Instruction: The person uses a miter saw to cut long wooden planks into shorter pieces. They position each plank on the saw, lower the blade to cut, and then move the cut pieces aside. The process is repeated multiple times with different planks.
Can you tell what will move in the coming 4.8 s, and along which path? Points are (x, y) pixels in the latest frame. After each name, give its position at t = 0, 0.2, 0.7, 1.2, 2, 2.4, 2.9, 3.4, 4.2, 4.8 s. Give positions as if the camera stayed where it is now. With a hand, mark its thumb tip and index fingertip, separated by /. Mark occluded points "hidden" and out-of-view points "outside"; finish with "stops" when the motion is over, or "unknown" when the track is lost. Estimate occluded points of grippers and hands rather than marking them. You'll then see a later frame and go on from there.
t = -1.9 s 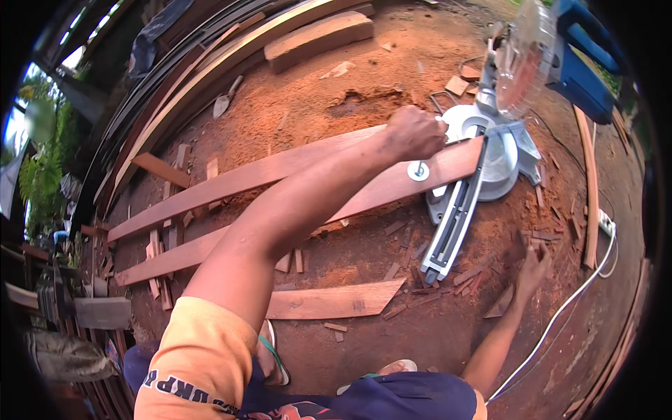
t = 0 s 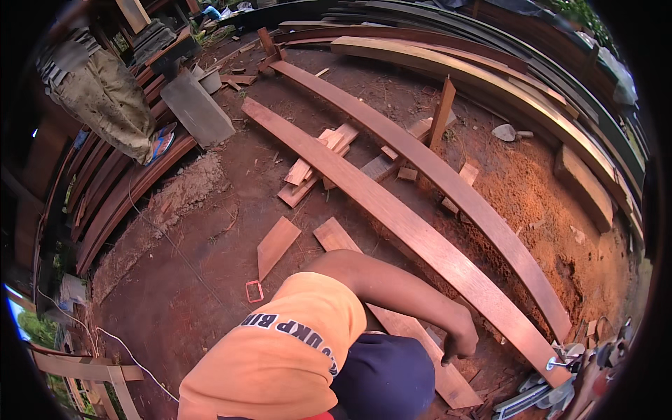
long reddish plank with mitered ends: (383, 205) (383, 205) (496, 306) (474, 298) (471, 288) (461, 282) (459, 281) (343, 256) (384, 350) outside
left hand: (446, 365)/(459, 353) (411, 329)/(426, 316) (449, 275)/(475, 253) (439, 290)/(469, 256) (433, 289)/(468, 251) (418, 272)/(443, 231) (422, 223)/(403, 215) (348, 229)/(330, 219) (376, 231)/(366, 222) (415, 202)/(407, 197)
right hand: (584, 358)/(588, 360) (578, 356)/(580, 358) (587, 338)/(580, 358) (568, 363)/(570, 365) (577, 355)/(569, 372) (569, 367)/(578, 353) (478, 330)/(514, 312) (420, 395)/(452, 348) (381, 363)/(401, 335) (468, 382)/(485, 376)

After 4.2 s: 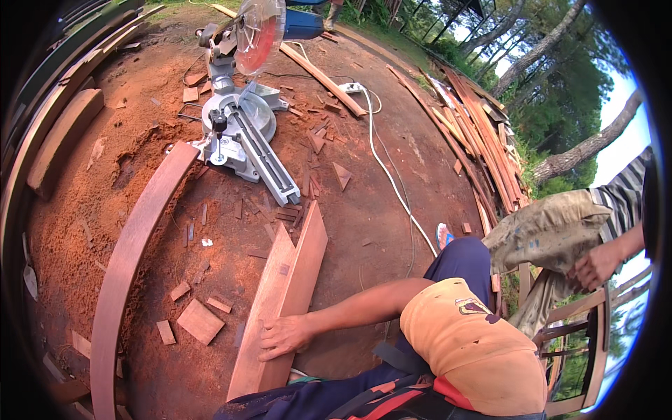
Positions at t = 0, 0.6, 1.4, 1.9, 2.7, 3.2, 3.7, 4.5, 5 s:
long reddish plank with mitered ends: (281, 352) (319, 237) stops
long plank with dark stain: (446, 136) (446, 136) (446, 136) (446, 136) (475, 138) (478, 140) (487, 145) (523, 127) (544, 85)
left hand: (193, 418)/outside outside (461, 180)/(454, 168) (426, 242)/(424, 213) unknown
right hand: (296, 350)/(261, 359) (270, 287)/(256, 276) (447, 236)/(454, 234) (444, 255)/(453, 254) (470, 225)/(480, 211) (475, 228)/(481, 216) (468, 220)/(476, 214) (505, 237)/(512, 225) (596, 204)/(606, 194)

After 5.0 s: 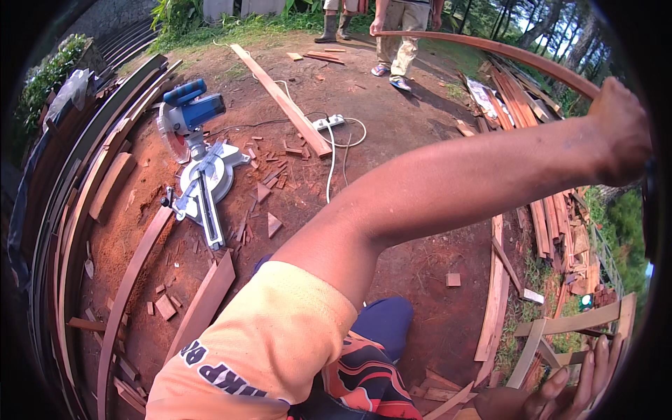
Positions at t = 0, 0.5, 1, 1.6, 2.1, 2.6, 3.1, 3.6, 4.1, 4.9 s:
long plank with dark stain: (536, 62) (349, 8) (129, 245) (164, 312) (167, 315) (166, 312) (127, 290) (119, 289) (121, 288) (112, 320)
stack of short wood scraps: (128, 393) (128, 393) (128, 393) (128, 393) (138, 403) (137, 399) (115, 377) stops
right hand: (551, 364)/(594, 350) (338, 72)/(299, 81) (223, 110)/(222, 122) (203, 235)/(208, 224) (191, 237)/(197, 220) (192, 238)/(194, 221) (171, 288)/(170, 277) (161, 313)/(157, 312) (161, 316)/(159, 316) (197, 254)/(211, 255)

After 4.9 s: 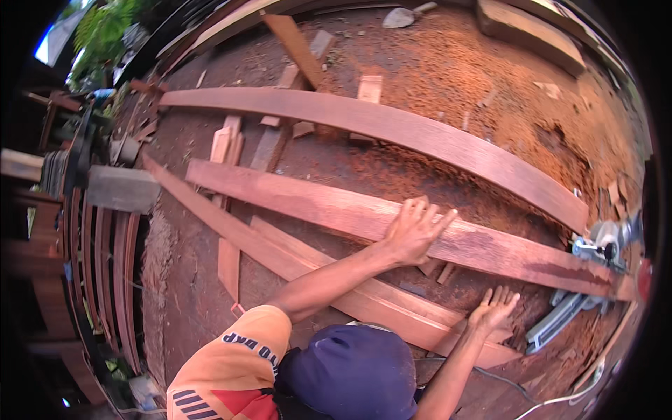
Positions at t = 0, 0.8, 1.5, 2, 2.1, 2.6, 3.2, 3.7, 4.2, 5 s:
long plank with dark stain: (383, 219) (477, 236) (535, 251) (508, 240) (507, 240) (509, 241) (511, 239) (512, 233) (498, 225) (514, 236)
saw hold-down clamp with black knob: (596, 249) (596, 249) (592, 234) (596, 244) (595, 247) (598, 278) stops
left hand: (425, 253)/(452, 210) (422, 251)/(450, 201) (465, 277)/(498, 219) (465, 261)/(498, 223) (466, 262)/(498, 223) (467, 266)/(498, 222) (379, 231)/(419, 182) (379, 220)/(422, 172) (385, 229)/(426, 175) (392, 231)/(425, 168)
right hand: (520, 297)/(511, 292) (635, 238)/(632, 229) (593, 216)/(596, 212) (604, 221)/(601, 237) (603, 226)/(603, 236) (605, 274)/(613, 260) (540, 264)/(550, 270) (543, 253)/(534, 263) (556, 287)/(559, 283) (563, 289)/(581, 273)

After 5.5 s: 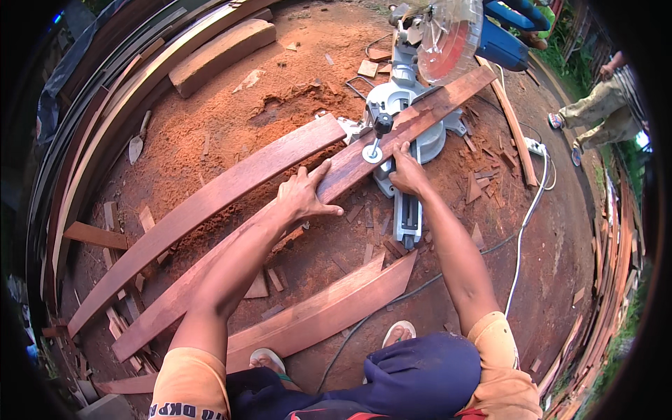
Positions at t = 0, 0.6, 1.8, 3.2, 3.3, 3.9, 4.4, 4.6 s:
long plank with dark stain: (275, 215) (213, 268) (205, 279) (190, 279) stops
stack of short wood scraps: (118, 323) (118, 323) (139, 352) (145, 346) (142, 349) (121, 320) stops
left hand: (339, 215)/(328, 159) (258, 309)/(249, 275) (149, 353)/(141, 361) (148, 342)/(136, 349) (147, 345)/(136, 352) (162, 334)/(155, 342) (148, 345)/(138, 352) (146, 343)/(132, 351)
right hand: (396, 175)/(399, 142) (426, 155)/(416, 130) (236, 300)/(193, 273) (204, 299)/(170, 274) stops

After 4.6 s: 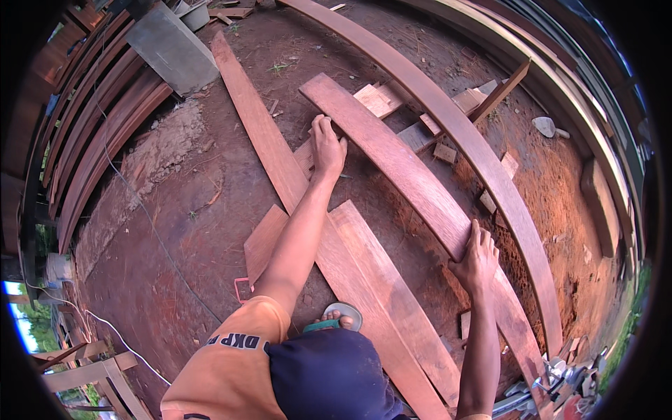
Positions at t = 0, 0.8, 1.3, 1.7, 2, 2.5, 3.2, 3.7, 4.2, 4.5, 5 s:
long plank with dark stain: (453, 228) (511, 321) (524, 323) (522, 321) (522, 330) (516, 339) (517, 330) (518, 330) (520, 328) (517, 322) (518, 339)
left hand: (344, 139)/(329, 117) (469, 292)/(518, 246) (505, 332)/(528, 299) (498, 317)/(529, 299) (497, 322)/(527, 301) (504, 362)/(535, 333) (515, 374)/(545, 352) (515, 370)/(544, 350) (515, 369)/(544, 350) (515, 368)/(545, 346) (506, 354)/(537, 323)
right hand: (452, 263)/(477, 221) (459, 386)/(470, 367) (517, 367)/(522, 368) (522, 368)/(527, 368) (519, 381)/(525, 377) unknown

